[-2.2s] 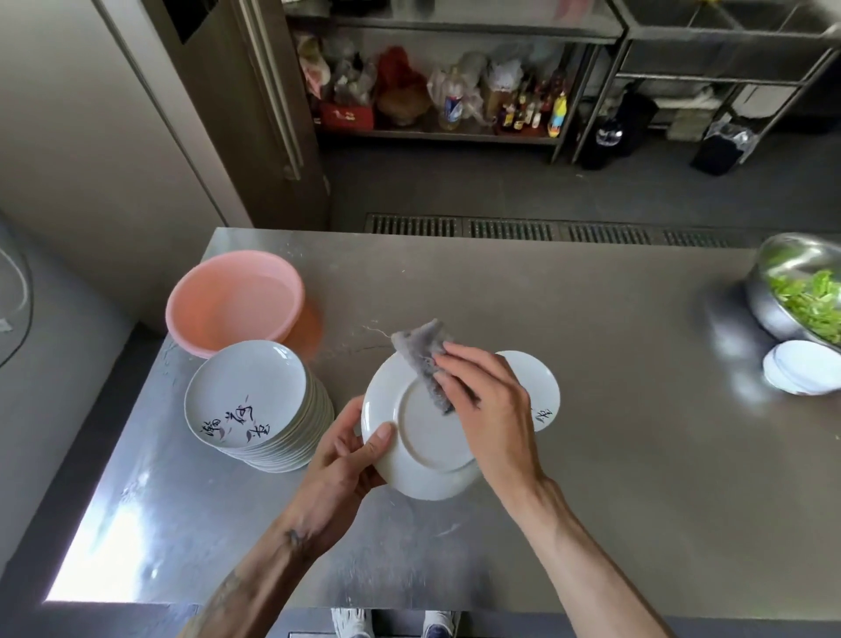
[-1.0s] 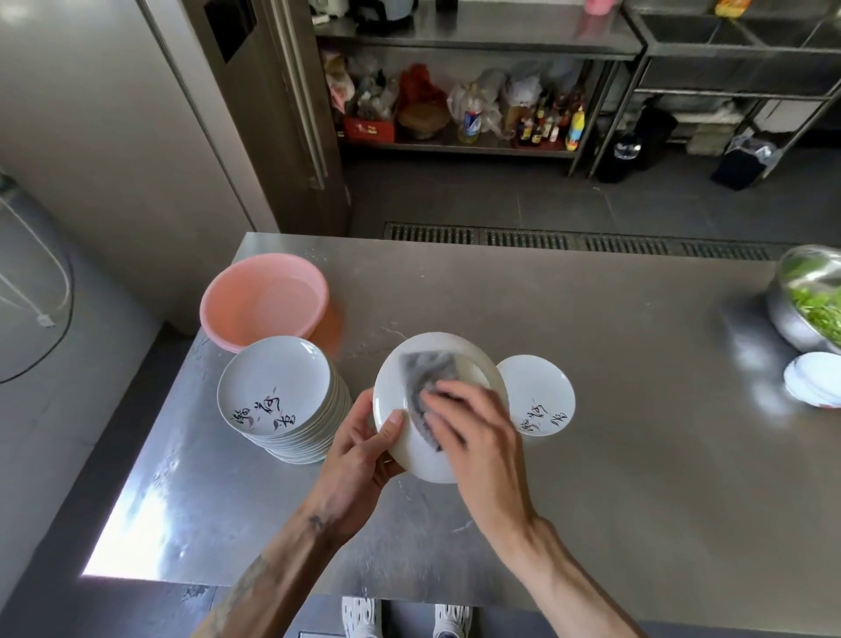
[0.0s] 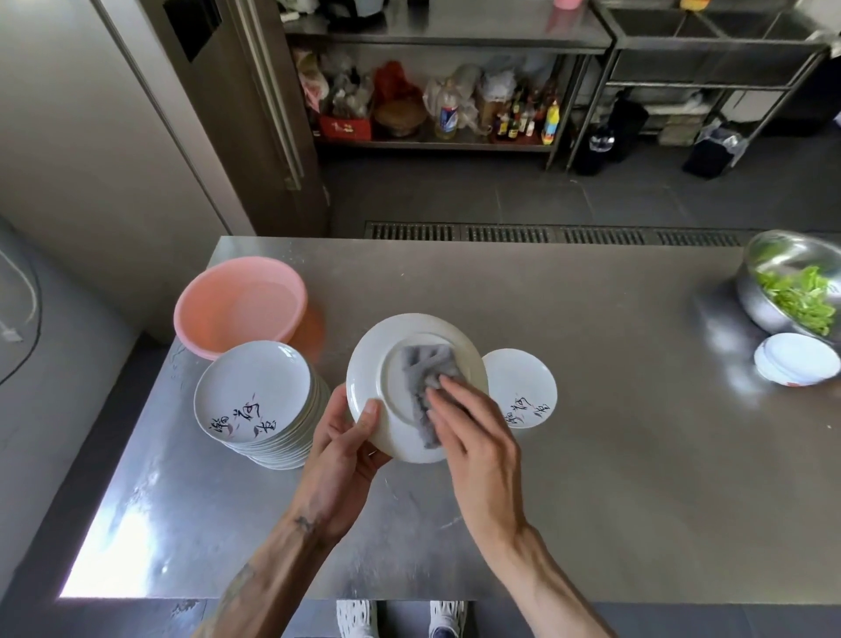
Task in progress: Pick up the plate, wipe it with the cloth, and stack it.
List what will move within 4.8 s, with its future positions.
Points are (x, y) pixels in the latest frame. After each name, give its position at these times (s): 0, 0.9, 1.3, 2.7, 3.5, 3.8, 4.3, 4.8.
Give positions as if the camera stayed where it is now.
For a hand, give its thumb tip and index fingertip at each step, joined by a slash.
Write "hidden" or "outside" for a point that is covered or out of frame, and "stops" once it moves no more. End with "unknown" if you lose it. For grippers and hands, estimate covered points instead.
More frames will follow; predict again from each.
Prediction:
gray wiping cloth: (427, 379) (431, 377) (469, 326) (519, 391) (560, 375) (557, 380) (549, 380) (544, 387)
white plate with calligraphy: (417, 388) (420, 365) (427, 378) (467, 399) (518, 378) (520, 384) (512, 384) (514, 387)
left hand: (381, 401)/(385, 376) (385, 383)/(391, 362) (384, 389)/(390, 366) (446, 431)/(451, 395) (500, 421)/(473, 346) (504, 422)/(478, 355) (492, 421)/(470, 356) (473, 399)/(454, 366)
right hand: (446, 415)/(440, 387) (438, 417)/(441, 391) (488, 348)/(483, 328) (522, 399)/(527, 377) (568, 383)/(570, 368) (568, 389)/(564, 376) (564, 389)/(554, 379) (553, 394)/(554, 375)

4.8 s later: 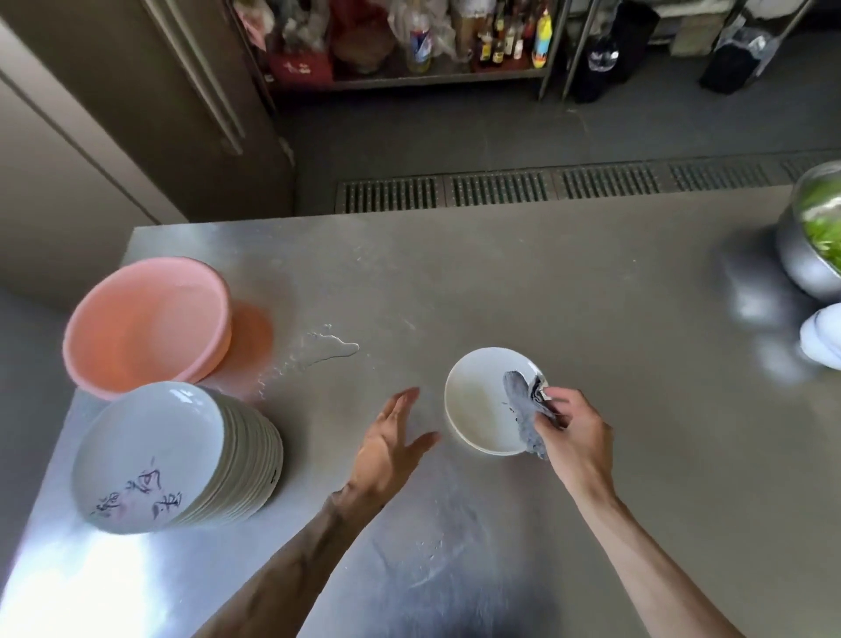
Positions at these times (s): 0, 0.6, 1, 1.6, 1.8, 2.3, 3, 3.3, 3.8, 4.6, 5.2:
gray wiping cloth: (528, 409) (379, 462) (371, 481) (382, 488) (390, 496) (375, 472) (376, 468) (329, 516) (382, 476) (361, 521) (379, 529)
white plate with calligraphy: (149, 456) (159, 448) (154, 449) (357, 509) (375, 516) (379, 512) (375, 513) (383, 510) (380, 511) (385, 510) (384, 518)
left hand: (437, 432)/(413, 387) (89, 499)/(62, 468) (52, 496)/(61, 468) (284, 521)/(306, 485) (309, 522)/(330, 488) (357, 571)/(324, 476) (355, 574)/(321, 478) (356, 573)/(322, 481) (359, 569)/(323, 477) (358, 573)/(325, 479) (355, 577)/(327, 481)
right hand: (541, 418)/(541, 394) (397, 469)/(380, 451) (390, 487)/(373, 469) (403, 501)/(387, 477) (406, 510)/(399, 483) (380, 499)/(382, 481) (378, 490)/(376, 471) (334, 534)/(331, 520) (380, 503)/(384, 478) (364, 548)/(362, 524) (390, 565)/(388, 538)

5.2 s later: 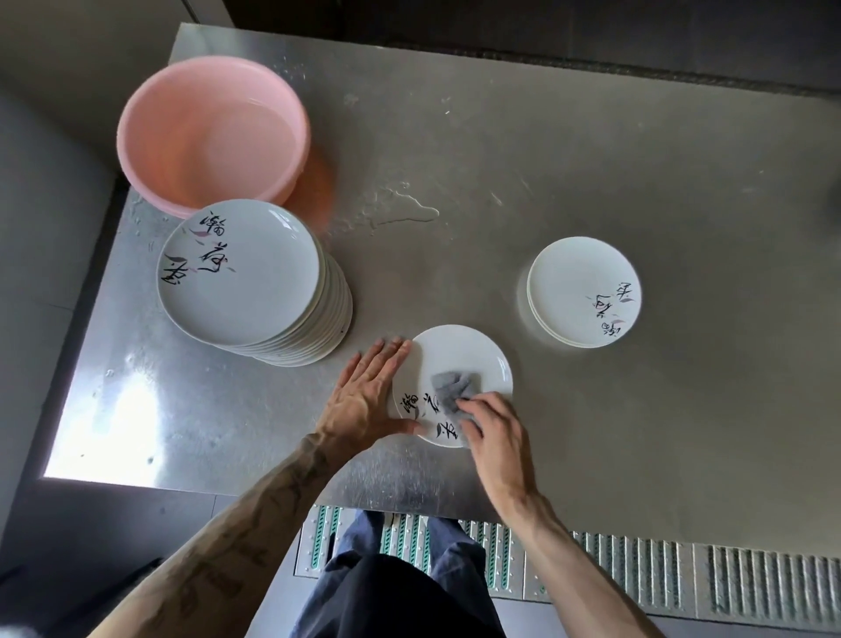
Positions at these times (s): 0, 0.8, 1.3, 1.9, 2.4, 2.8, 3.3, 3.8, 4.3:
gray wiping cloth: (453, 392) (461, 349) (488, 359) (489, 379) (493, 367) (502, 369) (561, 319) (421, 323) (497, 259)
white plate with calligraphy: (452, 385) (454, 390) (455, 389) (457, 389) (459, 390) (460, 392) (474, 358) (498, 364) (498, 382)
left hand: (428, 428)/(403, 340) (433, 430)/(410, 341) (435, 431)/(409, 342) (435, 432)/(409, 342) (435, 433)/(411, 342) (436, 449)/(443, 368) (473, 371)/(450, 399) (475, 379)/(476, 375) (468, 391)/(475, 343)
right hand: (461, 424)/(461, 401) (458, 370)/(462, 355) (484, 374)/(487, 368) (496, 406)/(493, 390) (510, 397)/(503, 379) (518, 394)/(514, 377) (570, 334)/(575, 322) (479, 347)/(450, 319) (549, 292)/(533, 260)

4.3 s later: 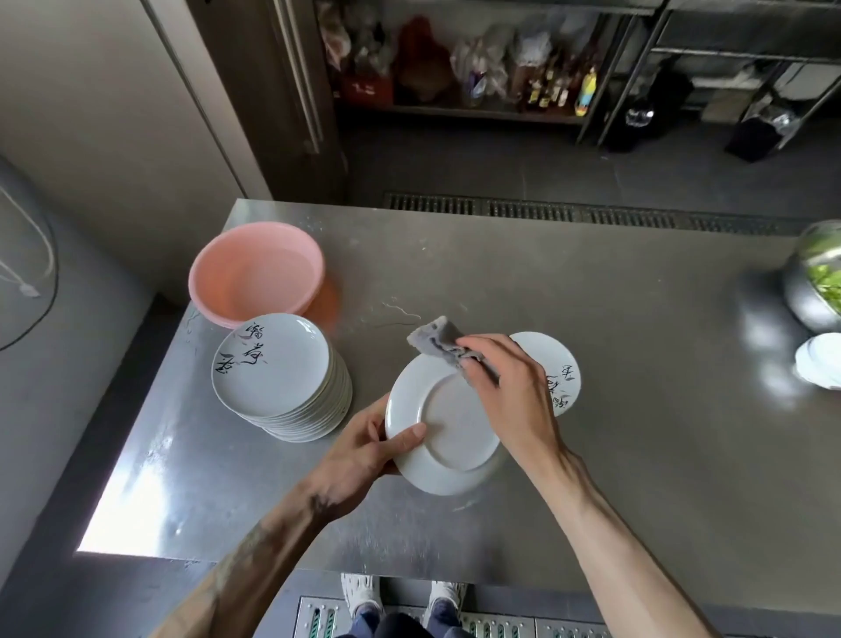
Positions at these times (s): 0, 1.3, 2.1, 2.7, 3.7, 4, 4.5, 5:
gray wiping cloth: (442, 342) (414, 346) (404, 372) (438, 366) (469, 311) (435, 374) (449, 358) (496, 323)
white plate with calligraphy: (448, 421) (447, 419) (444, 387) (438, 383) (439, 371) (420, 347) (426, 343) (449, 376)
left hand: (427, 425)/(433, 397) (425, 422)/(426, 382) (418, 403)/(418, 362) (414, 399)/(411, 356) (404, 387)/(402, 341) (402, 370)/(395, 330) (406, 363)/(398, 326) (425, 394)/(427, 357)
right hand: (475, 360)/(462, 341) (459, 364)/(439, 343) (439, 407)/(423, 382) (475, 402)/(462, 374) (507, 333)/(494, 310) (455, 412)/(452, 385) (470, 392)/(468, 367) (514, 325)/(512, 330)

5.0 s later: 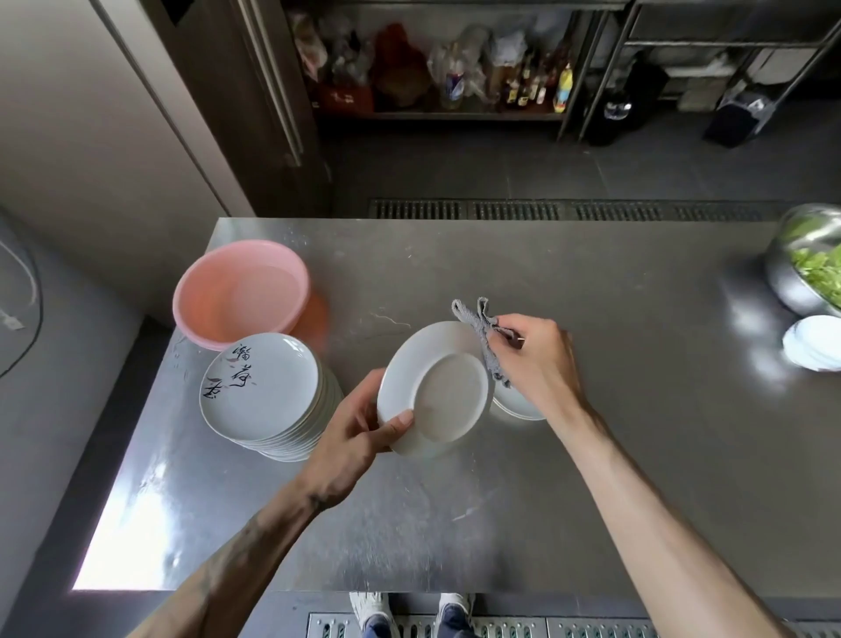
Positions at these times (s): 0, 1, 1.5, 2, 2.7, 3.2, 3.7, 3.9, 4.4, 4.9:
gray wiping cloth: (481, 332) (572, 370) (585, 361) (570, 364) (583, 368) (527, 374) (468, 401) (466, 408) (472, 404) (455, 439)
white plate with calligraphy: (436, 389) (508, 376) (528, 374) stops
white plate with calligraphy: (259, 387) (259, 387) (259, 387) (259, 387) (259, 387) (259, 387) (263, 385) (263, 388) (311, 396) (425, 469)
left hand: (412, 409)/(413, 371) (497, 396)/(500, 370) (513, 410)/(498, 345) (512, 417)/(508, 352) (514, 420)/(508, 350) (383, 392)/(377, 372) (238, 411)/(219, 391) (226, 409)/(219, 394) (258, 412)/(262, 391) (385, 475)/(390, 457)
right hand: (499, 332)/(498, 338) (567, 380)/(578, 382) (578, 383)/(586, 375) (575, 391)/(571, 362) (588, 379)/(586, 365) (531, 382)/(537, 367) (473, 407)/(470, 398) (470, 415)/(469, 403) (476, 413)/(477, 402) (465, 454)/(458, 439)

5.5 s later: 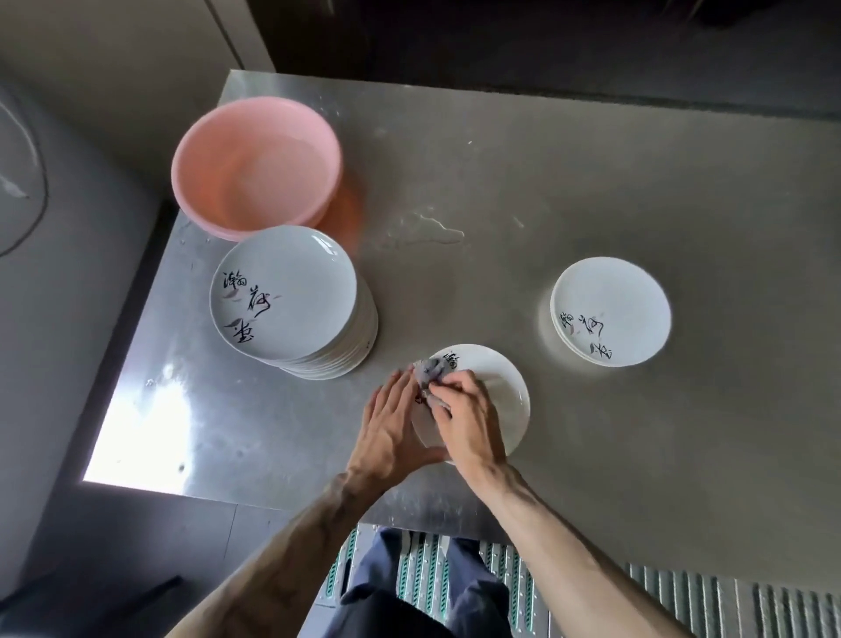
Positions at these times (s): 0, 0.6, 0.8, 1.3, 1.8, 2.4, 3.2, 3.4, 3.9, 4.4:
gray wiping cloth: (432, 378) (450, 376) (428, 388) (431, 384) (455, 377) (434, 419) (448, 425) (475, 419) (471, 355) (489, 427)
right hand: (434, 400)/(431, 387) (453, 398)/(452, 385) (422, 416)/(419, 402) (440, 413)/(434, 394) (459, 404)/(454, 382) (445, 447)/(436, 425) (467, 445)/(457, 428) (485, 444)/(479, 426) (497, 384)/(486, 372) (500, 465)/(495, 440)

